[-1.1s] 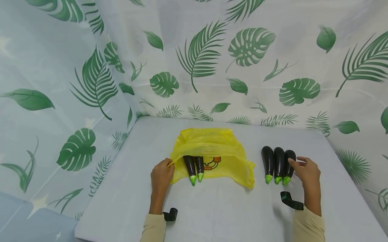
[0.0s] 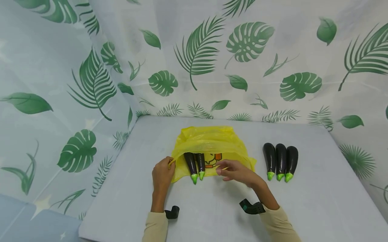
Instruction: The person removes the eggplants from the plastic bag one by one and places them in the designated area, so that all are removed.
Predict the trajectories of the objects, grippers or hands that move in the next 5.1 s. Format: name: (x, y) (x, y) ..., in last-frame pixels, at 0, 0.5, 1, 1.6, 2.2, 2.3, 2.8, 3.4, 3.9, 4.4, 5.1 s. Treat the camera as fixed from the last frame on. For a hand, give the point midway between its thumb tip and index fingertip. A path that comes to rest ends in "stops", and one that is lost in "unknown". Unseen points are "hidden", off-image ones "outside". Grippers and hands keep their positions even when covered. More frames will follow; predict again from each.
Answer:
dark purple eggplant with green stem: (201, 163) (201, 163) (201, 163) (199, 164) (199, 164) (199, 164) (200, 163) (203, 164) (204, 165) (204, 168) (205, 175)
right hand: (222, 168) (218, 159) (211, 156) (207, 156) (206, 156) (206, 156) (207, 156) (209, 156) (211, 157) (211, 164) (212, 174)

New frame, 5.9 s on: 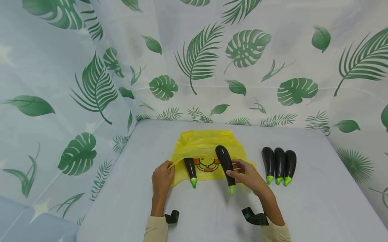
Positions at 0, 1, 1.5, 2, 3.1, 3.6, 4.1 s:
dark purple eggplant with green stem: (227, 166) (269, 152) (288, 153) (302, 158) (301, 165) stops
right hand: (234, 166) (278, 154) (296, 154) (308, 159) (309, 168) stops

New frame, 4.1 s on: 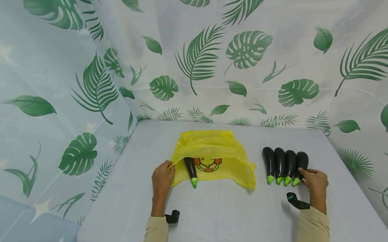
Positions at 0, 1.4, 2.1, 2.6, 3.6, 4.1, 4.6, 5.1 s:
right hand: (310, 169) (261, 145) (208, 168) (200, 170) (197, 167) (198, 168) (200, 167) (203, 173)

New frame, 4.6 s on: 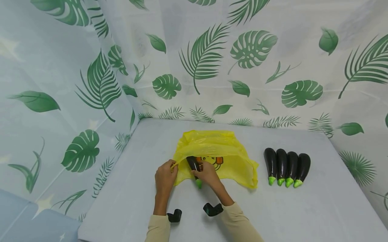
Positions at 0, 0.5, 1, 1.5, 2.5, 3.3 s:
dark purple eggplant with green stem: (195, 169) (197, 172) (206, 176) (239, 164) (298, 162) (316, 170)
right hand: (201, 167) (205, 172) (215, 178) (246, 165) (306, 164) (325, 173)

